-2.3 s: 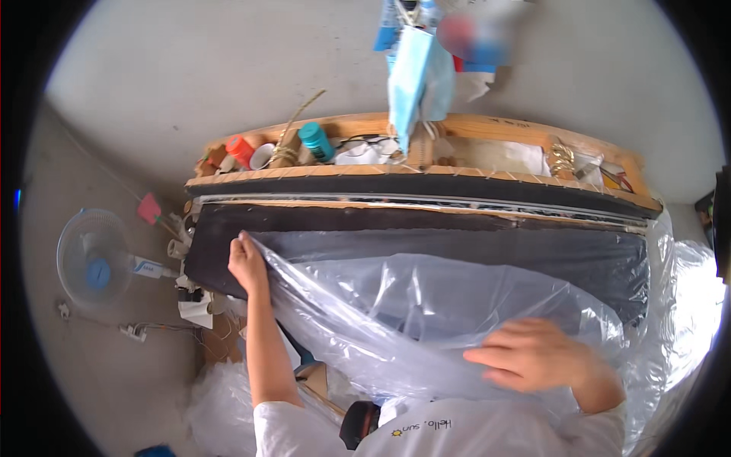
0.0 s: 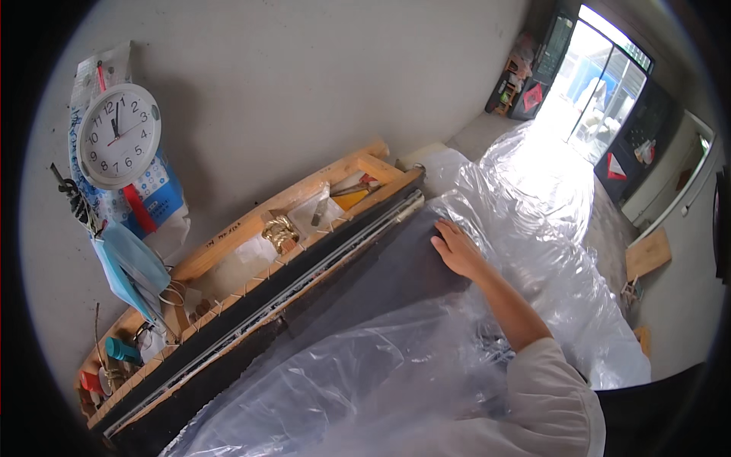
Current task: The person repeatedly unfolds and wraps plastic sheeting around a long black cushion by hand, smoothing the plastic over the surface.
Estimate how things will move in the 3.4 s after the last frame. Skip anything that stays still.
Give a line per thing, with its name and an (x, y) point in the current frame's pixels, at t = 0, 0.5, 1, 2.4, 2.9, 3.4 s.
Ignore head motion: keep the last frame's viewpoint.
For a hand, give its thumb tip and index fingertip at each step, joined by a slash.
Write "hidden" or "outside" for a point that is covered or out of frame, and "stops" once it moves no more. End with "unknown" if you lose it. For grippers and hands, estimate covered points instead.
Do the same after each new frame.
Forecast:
clear plastic sheet: (354, 366) (396, 380) (347, 426) (322, 379) outside outside
right hand: (430, 242)/(435, 220) (407, 268)/(411, 240) (431, 190)/(435, 179) (425, 212)/(428, 190) (263, 441)/(245, 427) outside

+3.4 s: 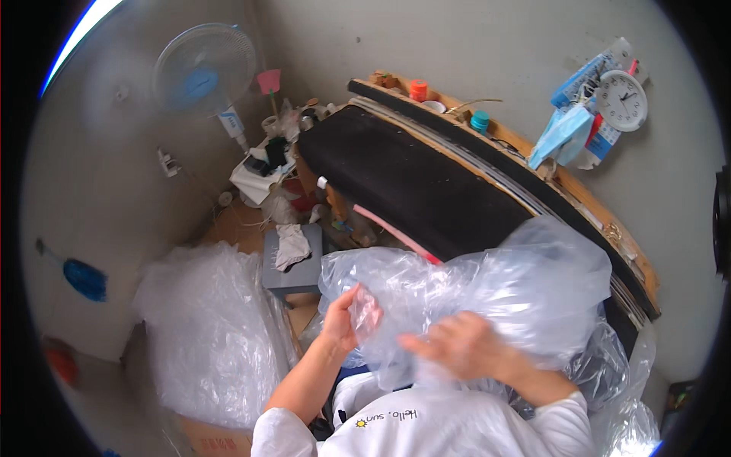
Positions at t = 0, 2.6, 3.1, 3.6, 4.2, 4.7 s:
clear plastic sheet: (468, 303) (295, 243) (286, 277) (168, 291) (99, 252) (200, 312)
left hand: (354, 291)/(366, 303) (237, 299)/(245, 297) (202, 312)/(210, 324) (125, 227)/(131, 227) unknown

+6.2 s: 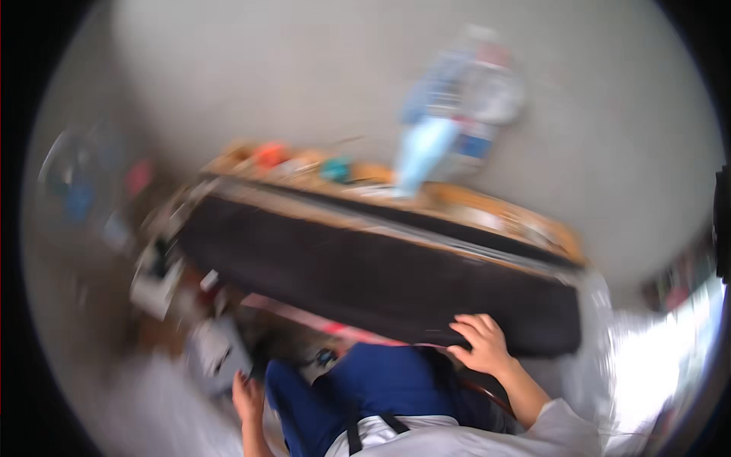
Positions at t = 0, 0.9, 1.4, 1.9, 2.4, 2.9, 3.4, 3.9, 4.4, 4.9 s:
long clear plastic sheet: (640, 366) (600, 397) (604, 371) (606, 364) (602, 349) (629, 356) (691, 300) (635, 278) (508, 319) (537, 269)
left hand: (252, 385)/(242, 374) (430, 287)/(421, 280) (416, 291)/(411, 283) stops
right hand: (455, 346)/(456, 327) (593, 435)/(595, 433) (605, 393)/(611, 398) (608, 373)/(614, 376) (596, 349)/(602, 348) (610, 374)/(611, 372) (543, 284)/(543, 275) (593, 375)/(598, 365) (528, 344)/(522, 341) (560, 314)/(566, 301)

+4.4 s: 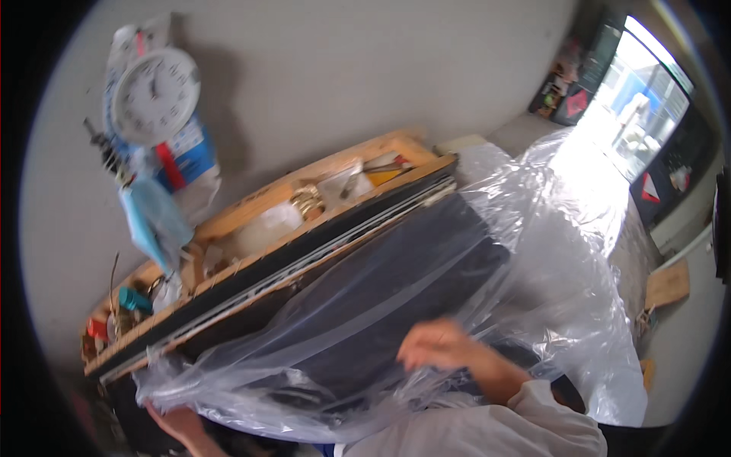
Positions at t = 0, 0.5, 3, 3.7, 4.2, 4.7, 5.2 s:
long clear plastic sheet: (377, 320) (300, 373) hidden (436, 337) (381, 319) (336, 350) (291, 355)
left hand: (151, 391)/(159, 374) (164, 442)/(159, 448) unknown
right hand: (416, 345)/(406, 344) (449, 244)/(447, 222) (590, 333)/(588, 333) (547, 294)/(545, 297) (490, 238)/(500, 181) (455, 236)/(460, 212) (454, 232)/(456, 210)

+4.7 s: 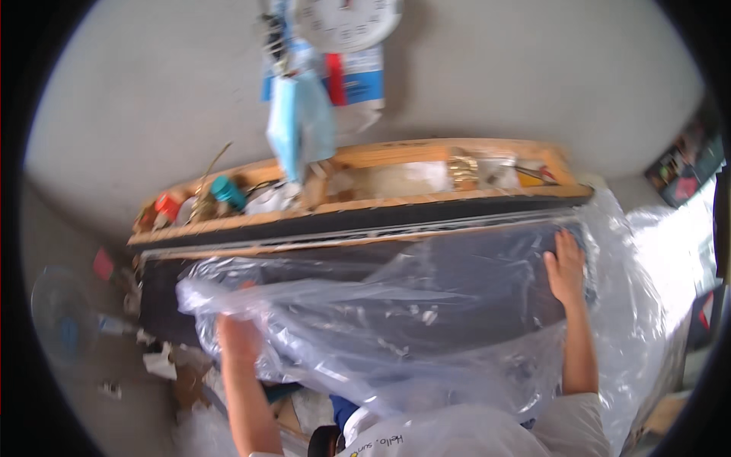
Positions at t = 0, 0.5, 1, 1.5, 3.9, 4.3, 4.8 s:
long clear plastic sheet: (417, 320) (368, 310) (356, 302) (352, 302) (457, 333) (378, 310) (394, 306)
left hand: (223, 302)/(218, 290) (194, 324)/(184, 321) (205, 290)/(194, 285) (193, 276)/(189, 274) (146, 350)/(149, 350) (180, 254)/(176, 259) (174, 264)/(166, 264)
right hand: (550, 255)/(561, 235) (549, 251)/(557, 232) (575, 249)/(583, 232) (576, 254)/(584, 234) (550, 231)/(551, 229) (573, 210)/(574, 211) (580, 196)/(581, 199)

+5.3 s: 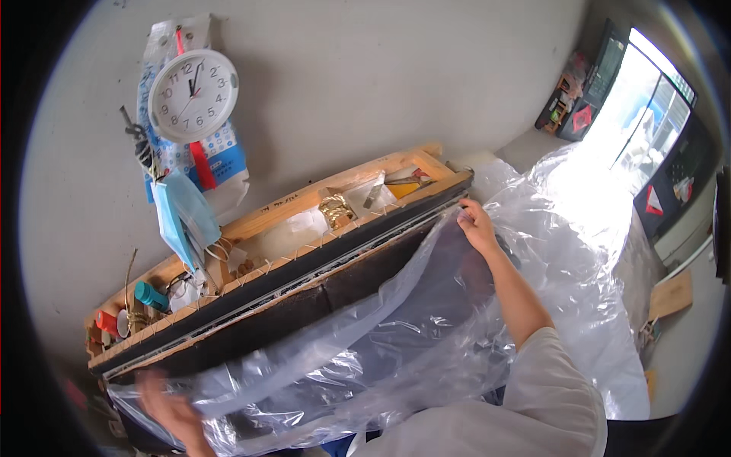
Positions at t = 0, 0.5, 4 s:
long clear plastic sheet: (388, 343) (429, 353) (293, 371)
left hand: (176, 388)/(156, 379) (382, 325)/(376, 316) (120, 386)/(121, 389)
right hand: (461, 219)/(463, 199) (408, 304)/(406, 283) (477, 189)/(480, 187)

